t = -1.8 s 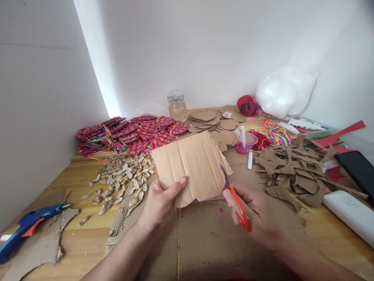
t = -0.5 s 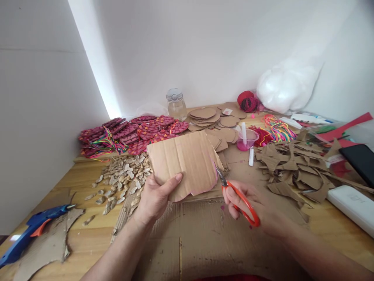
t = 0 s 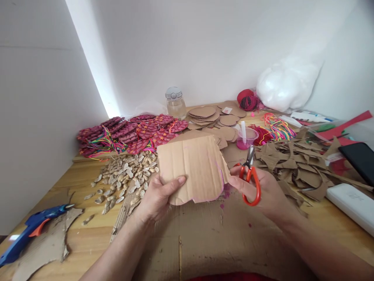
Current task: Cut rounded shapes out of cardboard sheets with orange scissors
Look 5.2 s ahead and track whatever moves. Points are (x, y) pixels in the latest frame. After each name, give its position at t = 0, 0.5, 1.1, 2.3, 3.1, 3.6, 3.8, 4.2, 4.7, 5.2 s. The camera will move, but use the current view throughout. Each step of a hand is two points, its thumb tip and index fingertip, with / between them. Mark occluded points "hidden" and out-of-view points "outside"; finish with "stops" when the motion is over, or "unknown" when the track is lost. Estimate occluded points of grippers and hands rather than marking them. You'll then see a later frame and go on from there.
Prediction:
cardboard sheet with pink outline: (192, 168) (193, 166) (192, 168) (180, 165) (186, 168) stops
orange scissors: (250, 176) (244, 181) (242, 183) (224, 199) (229, 196) (229, 197) (229, 198) (229, 197) (231, 198) (232, 199)
left hand: (186, 175)/(181, 163) (191, 181)/(182, 164) (189, 181)/(178, 163) (184, 176)/(171, 162) (196, 183)/(179, 166) (197, 184)/(181, 167) (197, 184)/(182, 168) (197, 185)/(184, 169) (198, 185)/(189, 171) (197, 186)/(193, 180)
right hand: (228, 179)/(233, 185) (223, 181)/(229, 186) (226, 184)/(231, 187) (213, 195)/(222, 206) (219, 189)/(227, 204) stops

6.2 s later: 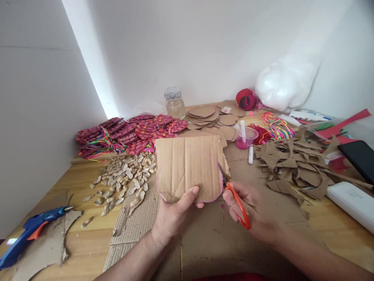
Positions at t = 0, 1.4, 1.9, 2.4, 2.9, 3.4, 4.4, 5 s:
left hand: (198, 188)/(194, 181) (196, 184)/(183, 168) (198, 186)/(185, 169) (197, 186)/(184, 168) (197, 184)/(186, 169) (197, 185)/(190, 173) (195, 184)/(184, 168) (197, 185)/(188, 171)

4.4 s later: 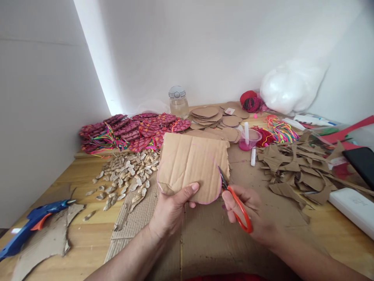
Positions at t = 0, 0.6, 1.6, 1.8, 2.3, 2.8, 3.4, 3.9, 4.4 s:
left hand: (197, 183)/(186, 167) (199, 184)/(190, 170) (199, 184)/(193, 174) (201, 186)/(192, 171) (201, 186)/(192, 170) (200, 187)/(193, 172) (200, 186)/(190, 170) (199, 186)/(191, 179) (202, 187)/(192, 169)

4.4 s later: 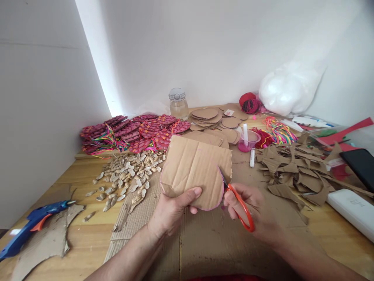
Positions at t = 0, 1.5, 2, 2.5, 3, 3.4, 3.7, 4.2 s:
left hand: (201, 188)/(192, 170) (202, 190)/(195, 174) (202, 191)/(199, 179) (201, 190)/(198, 179) (200, 190)/(198, 180) (201, 188)/(192, 173) (196, 181)/(185, 168) (194, 180)/(181, 164)
right hand: (224, 189)/(234, 206) (225, 190)/(236, 208) (226, 190)/(236, 210) (225, 193)/(235, 209) (222, 194)/(233, 211) (218, 191)/(232, 207) (215, 193)/(228, 206) (222, 190)/(229, 209)

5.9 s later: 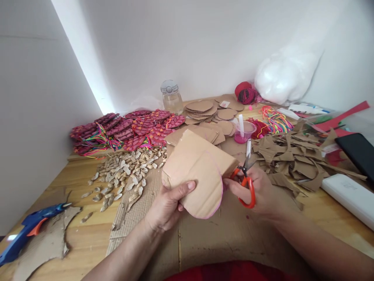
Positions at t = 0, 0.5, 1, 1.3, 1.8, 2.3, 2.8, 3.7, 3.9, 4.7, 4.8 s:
cardboard sheet with pink outline: (198, 172) (181, 159) (195, 169) (194, 169) (198, 177) (190, 171) (178, 161) (185, 166) (186, 167) stops
orange scissors: (245, 180) (237, 184) (239, 180) (247, 181) (305, 179) (323, 148) (229, 191) (224, 187) (225, 188) stops
cardboard offcut strip: hidden hidden hidden (229, 191) (265, 191) (302, 151) (288, 152) stops
left hand: (196, 183)/(189, 168) (183, 170)/(169, 157) (190, 177)/(180, 162) (184, 173)/(173, 155) (187, 183)/(182, 156) (186, 173)/(176, 154) (179, 170)/(168, 156) (188, 176)/(174, 160) (190, 177)/(176, 161) (193, 179)/(179, 163) (193, 179)/(180, 164)
right hand: (222, 181)/(220, 179) (221, 180)/(225, 191) (220, 178)/(221, 181) (225, 181)/(227, 187) (272, 188)/(299, 198) (304, 137)/(329, 151) (211, 188)/(228, 195) (212, 179)/(221, 195) stops

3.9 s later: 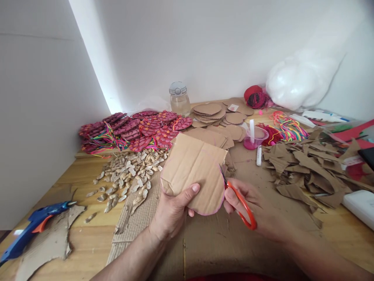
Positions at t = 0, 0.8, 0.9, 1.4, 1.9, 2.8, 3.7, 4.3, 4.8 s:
left hand: (198, 184)/(183, 166) (202, 186)/(186, 168) (201, 186)/(187, 168) (200, 186)/(190, 172) (199, 186)/(185, 168) (201, 190)/(183, 166) (202, 190)/(182, 166) (203, 193)/(187, 168) (204, 193)/(185, 167)

